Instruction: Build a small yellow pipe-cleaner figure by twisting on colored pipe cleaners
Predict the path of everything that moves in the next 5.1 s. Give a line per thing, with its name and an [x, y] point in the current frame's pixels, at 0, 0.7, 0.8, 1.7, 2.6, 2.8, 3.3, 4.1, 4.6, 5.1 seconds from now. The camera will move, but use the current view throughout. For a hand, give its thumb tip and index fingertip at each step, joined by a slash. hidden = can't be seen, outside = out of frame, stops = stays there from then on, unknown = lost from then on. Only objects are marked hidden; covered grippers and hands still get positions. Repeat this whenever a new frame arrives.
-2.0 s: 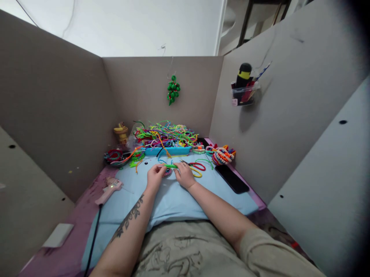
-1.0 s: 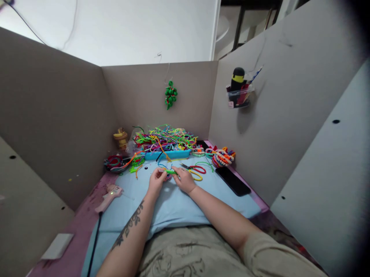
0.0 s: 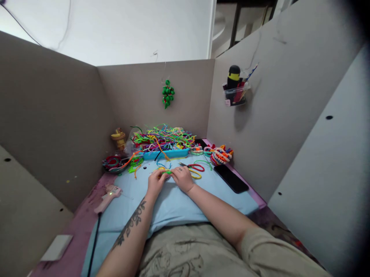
green coiled pipe cleaner: [169, 172] [159, 170] [159, 170] [159, 169] [156, 169] [154, 169] [151, 168] [152, 170] [149, 169] [134, 170]
thin wooden stick: hidden [170, 172] [169, 172] [169, 172] [167, 174] [165, 173] [163, 171] [164, 174] [163, 174] [180, 156]
left hand: [167, 174]/[167, 173] [159, 169]/[158, 165] [159, 170]/[158, 167] [160, 170]/[160, 166] [165, 173]/[163, 169] [162, 171]/[161, 169] [159, 169]/[157, 168] [148, 166]/[148, 165] [152, 167]/[151, 165] [136, 165]/[135, 163]
right hand: [171, 174]/[170, 172] [172, 174]/[170, 172] [172, 174]/[169, 172] [172, 175]/[170, 173] [169, 176]/[168, 174] [168, 176]/[166, 174] [168, 175]/[165, 173] [169, 176]/[168, 176] [169, 177]/[168, 176] [190, 164]/[187, 162]

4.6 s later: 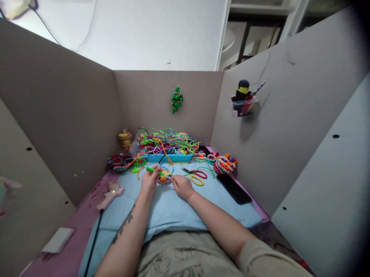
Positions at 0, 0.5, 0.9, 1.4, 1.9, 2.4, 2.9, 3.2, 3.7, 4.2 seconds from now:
green coiled pipe cleaner: [153, 171] [139, 170] [168, 174] [176, 175] [177, 179] [179, 180] stops
thin wooden stick: [167, 177] [184, 161] [187, 163] [180, 164] stops
left hand: [157, 169]/[156, 166] [141, 165]/[141, 164] [166, 175]/[168, 170] [171, 178]/[171, 175] [173, 181]/[173, 178] [175, 182]/[174, 181] [174, 182]/[173, 182] [175, 182]/[174, 182] [177, 184]/[176, 182] [176, 185]/[176, 183]
right hand: [173, 180]/[171, 179] [194, 169]/[191, 168] [194, 169]/[193, 165] [182, 176]/[181, 173] [177, 180]/[174, 177] [178, 181]/[175, 179] [177, 181]/[173, 179] [177, 181]/[174, 180] [179, 182]/[176, 181] [179, 184]/[175, 180]

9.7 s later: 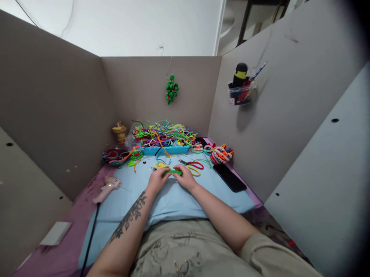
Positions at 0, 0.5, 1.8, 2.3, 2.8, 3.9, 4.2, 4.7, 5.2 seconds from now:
left hand: [170, 174]/[171, 170] [170, 175]/[171, 171] [171, 173]/[171, 179] [171, 174]/[172, 172] [172, 174]/[173, 175] [168, 172]/[169, 168] [169, 173]/[169, 168] [171, 175]/[170, 171] [171, 174]/[171, 172]
right hand: [175, 174]/[173, 169] [174, 175]/[172, 170] [174, 174]/[173, 174] [175, 174]/[173, 169] [174, 173]/[173, 173] [180, 167]/[181, 165] [179, 167]/[179, 166] [175, 172]/[172, 169] [176, 173]/[174, 171]

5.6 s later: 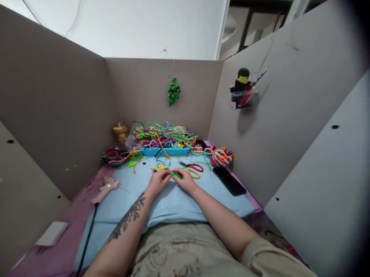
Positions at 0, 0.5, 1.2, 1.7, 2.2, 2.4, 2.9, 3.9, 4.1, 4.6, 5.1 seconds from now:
small yellow pipe-cleaner figure: [161, 168] [161, 168] [161, 168] [161, 168] [167, 168] [168, 169] [170, 170] stops
left hand: [171, 176]/[172, 174] [172, 177]/[173, 172] [171, 174]/[171, 177] [149, 171]/[146, 165] [160, 168]/[162, 168] [165, 169]/[162, 170] [165, 168]/[162, 163] [167, 171]/[168, 165] [168, 171]/[169, 165] [170, 173]/[170, 165] [170, 174]/[170, 164]

